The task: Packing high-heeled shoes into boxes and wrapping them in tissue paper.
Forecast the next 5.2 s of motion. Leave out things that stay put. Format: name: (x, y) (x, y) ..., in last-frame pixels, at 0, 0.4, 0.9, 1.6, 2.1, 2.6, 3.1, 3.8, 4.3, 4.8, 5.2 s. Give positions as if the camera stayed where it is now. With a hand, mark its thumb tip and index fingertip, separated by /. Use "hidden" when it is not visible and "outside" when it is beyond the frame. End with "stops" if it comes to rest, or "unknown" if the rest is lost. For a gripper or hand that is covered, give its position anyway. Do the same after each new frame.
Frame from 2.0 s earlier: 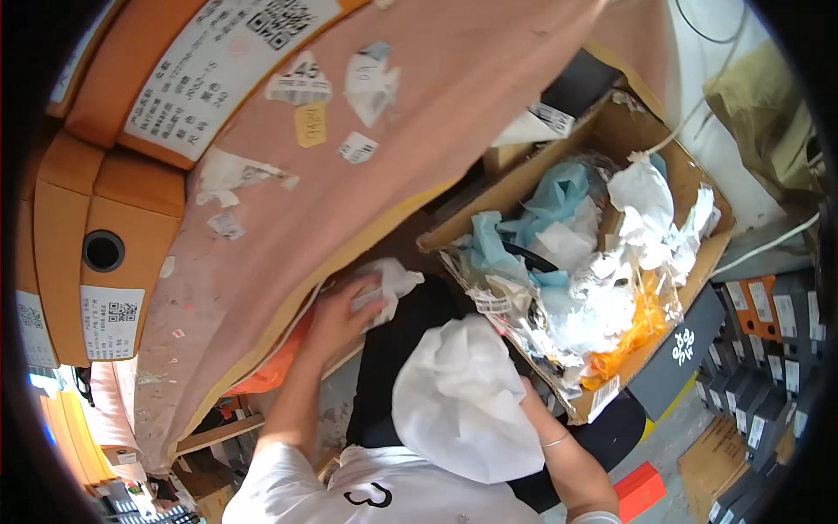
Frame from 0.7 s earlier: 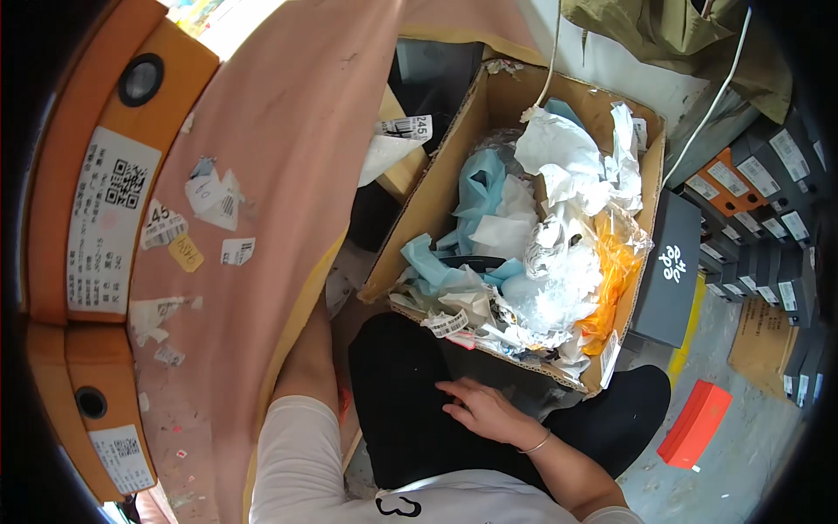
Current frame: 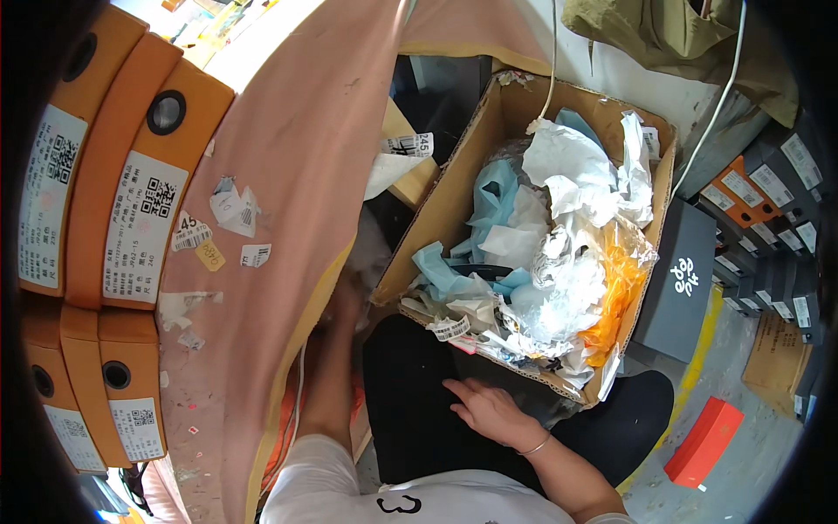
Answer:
white dust bag with script logo: hidden hidden (352, 346) outside outside outside outside outside outside outside hidden
left hand: (356, 275)/(339, 261) (356, 249)/(345, 243) (338, 305)/(332, 299) outside/(353, 489) unknown
right hand: (457, 408)/(449, 384) (463, 409)/(460, 383) (463, 404)/(461, 378) outside/(383, 503) unknown

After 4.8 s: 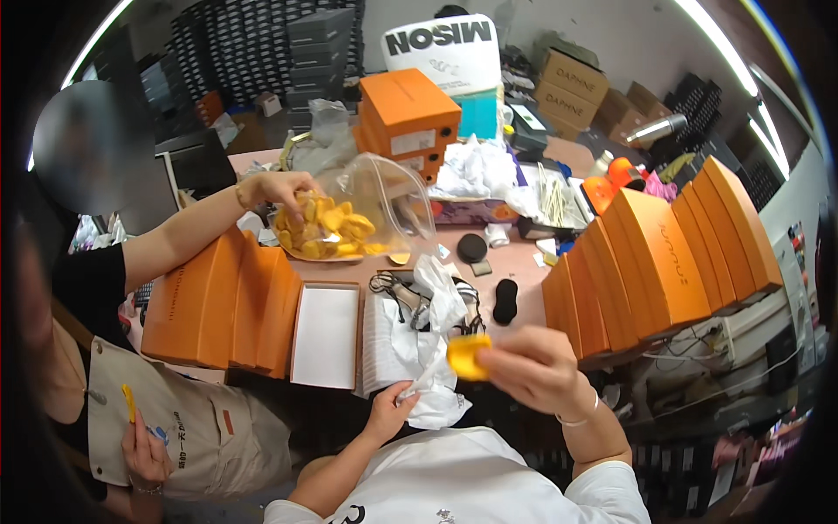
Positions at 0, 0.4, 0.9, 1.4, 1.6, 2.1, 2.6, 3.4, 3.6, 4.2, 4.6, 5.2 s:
white dust bag with script logo: (437, 397) (460, 380) (490, 383) (458, 359) (448, 353) (409, 317) stops
yellow fruit chip: (469, 356) hidden hidden hidden hidden hidden hidden hidden (589, 501) (557, 457) (424, 415) (335, 377)
left hand: (418, 397)/(415, 386) (440, 377)/(443, 364) (465, 378)/(479, 369) (432, 364)/(423, 328) (434, 351)/(433, 336) (402, 318)/(385, 296) (425, 440)/(510, 403) (486, 520)/(568, 505) outside/(628, 509) (520, 458)/(572, 447) (403, 416)/(428, 410) (320, 375)/(344, 375)
right hand: (496, 370)/(487, 359) (607, 515)/(600, 516) (549, 412)/(558, 362) (504, 357)/(504, 347) (489, 337)/(488, 332) (506, 382)/(477, 335) (481, 344)/(471, 330) (497, 414)/(490, 399) (537, 429)/(529, 415) (546, 432)/(537, 421) (493, 417)/(488, 405) (418, 350)/(421, 316)

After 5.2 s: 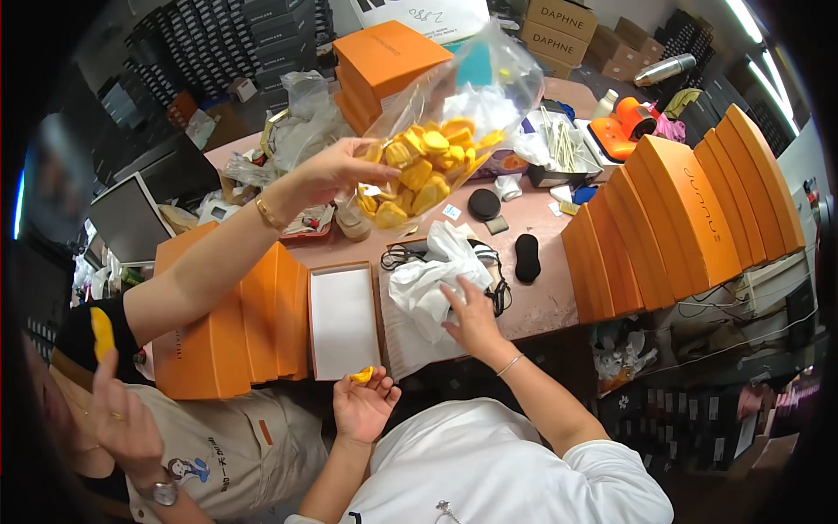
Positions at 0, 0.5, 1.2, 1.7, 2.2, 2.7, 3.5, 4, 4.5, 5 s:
white dust bag with script logo: (427, 290) (415, 292) (418, 324) (414, 358) (419, 338) (475, 360) (523, 336) (555, 358) (543, 418) (589, 416)
yellow fruit chip: (361, 376) (426, 358) (390, 336) (374, 343) (377, 354) (444, 390) (500, 360) (507, 360) outside hidden
left hand: (346, 377)/(370, 372) (407, 359)/(423, 353) (376, 344)/(394, 332) (359, 345)/(375, 340) (358, 356)/(375, 341) (435, 390)/(450, 375) (480, 363)/(500, 354) (488, 365)/(506, 351) outside (582, 466)/(579, 461)
right hand: (443, 326)/(442, 291) (443, 304)/(437, 284) (453, 366)/(443, 356) (438, 402)/(432, 397) (435, 375)/(435, 365) (487, 355)/(476, 360) (556, 378)/(565, 317) (585, 356)/(579, 357) (572, 409)/(570, 407) (626, 404)/(610, 404)

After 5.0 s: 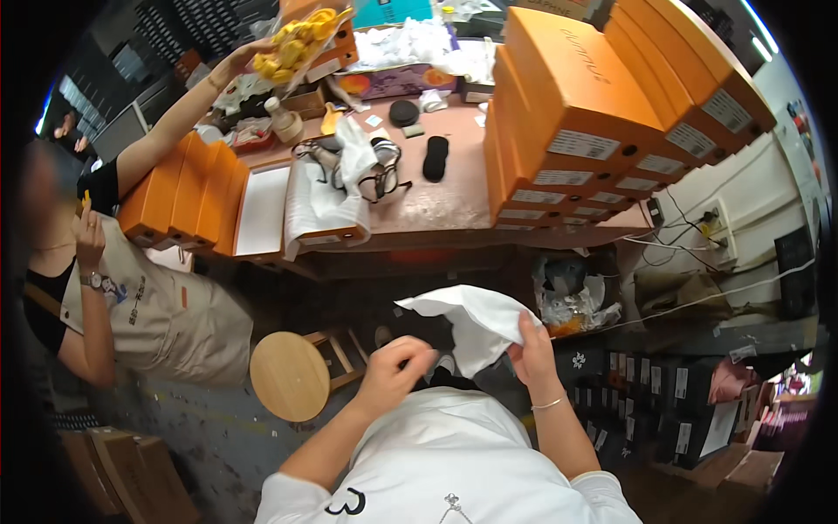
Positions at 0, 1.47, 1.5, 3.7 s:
white dust bag with script logo: (474, 318) (444, 342) (448, 345) (246, 153)
left hand: (433, 362)/(433, 358) (416, 306)/(426, 296) (421, 314)/(429, 302) (206, 154)/(206, 139)
right hand: (523, 312)/(504, 309) (452, 392)/(448, 388) (455, 393)/(450, 389) (360, 130)/(349, 132)

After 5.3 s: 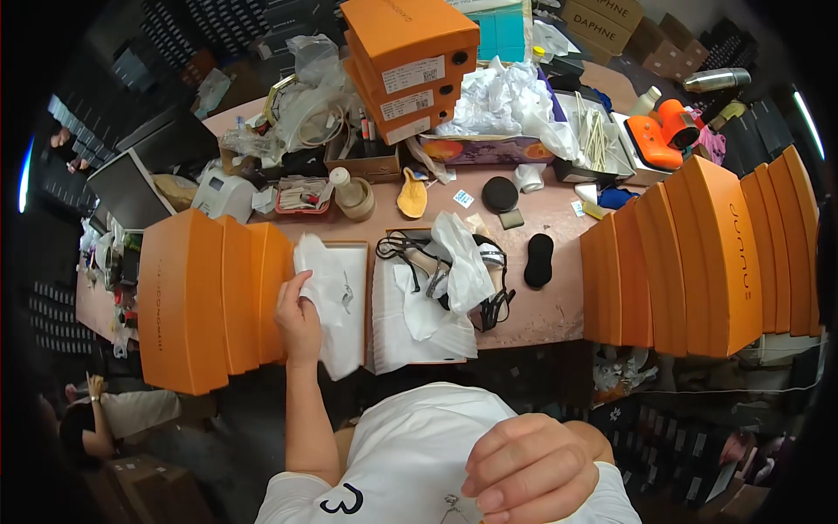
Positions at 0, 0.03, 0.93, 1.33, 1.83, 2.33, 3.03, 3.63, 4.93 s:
white dust bag with script logo: (333, 301) (342, 312) (323, 331) (287, 295) (320, 249) (338, 280) (415, 249) (425, 242) (555, 289)
black strappy high-heeled sandal: (492, 278) (492, 278) (492, 278) (492, 278) (488, 274) (497, 292) (457, 349) (458, 341) hidden
left hand: (299, 297)/(308, 274) (304, 301)/(312, 278) (253, 279)/(261, 256) (253, 245)/(250, 226) (266, 248)/(270, 226) (304, 236)/(309, 225) (427, 324)/(445, 310) (427, 281)/(438, 262) (419, 260)/(422, 258)
right hand: (489, 517)/(490, 517) (503, 517)/(505, 517) outside (485, 369)/(495, 347) (487, 299)/(504, 278) (499, 318)/(501, 287) (451, 322)/(442, 299) (484, 339)/(463, 309) (543, 292)/(549, 280)

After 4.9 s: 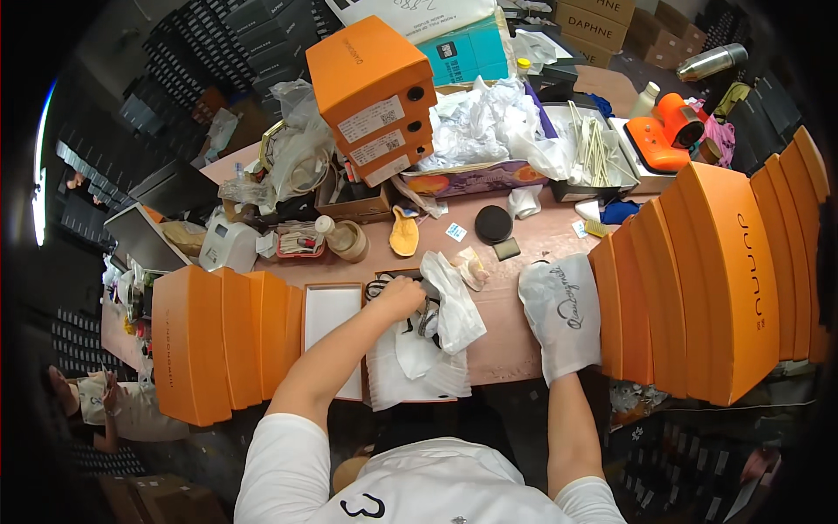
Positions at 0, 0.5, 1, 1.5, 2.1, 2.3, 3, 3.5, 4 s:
white dust bag with script logo: (453, 304) (453, 304) (433, 301) (421, 286) (412, 299) (426, 277) (435, 338) (485, 320) (488, 346)
black strappy high-heeled sandal: (409, 299) (414, 286) (538, 376) (495, 337) (514, 337) (547, 374) (479, 392) hidden hidden
left hand: (414, 299)/(417, 297) (381, 292)/(380, 285) (491, 344)/(492, 327) (375, 295)/(353, 298) (365, 313)/(361, 311) (377, 302)/(387, 278) (411, 367)/(439, 334) (511, 417)/(541, 395) (444, 409)/(392, 362)
right hand: (549, 319)/(555, 307) (465, 403)/(467, 377) (518, 419)/(533, 378) (500, 372)/(507, 341) (512, 372)/(513, 340) (576, 429)/(549, 379) (507, 414)/(468, 382) (524, 342)/(506, 332) (463, 364)/(452, 349)

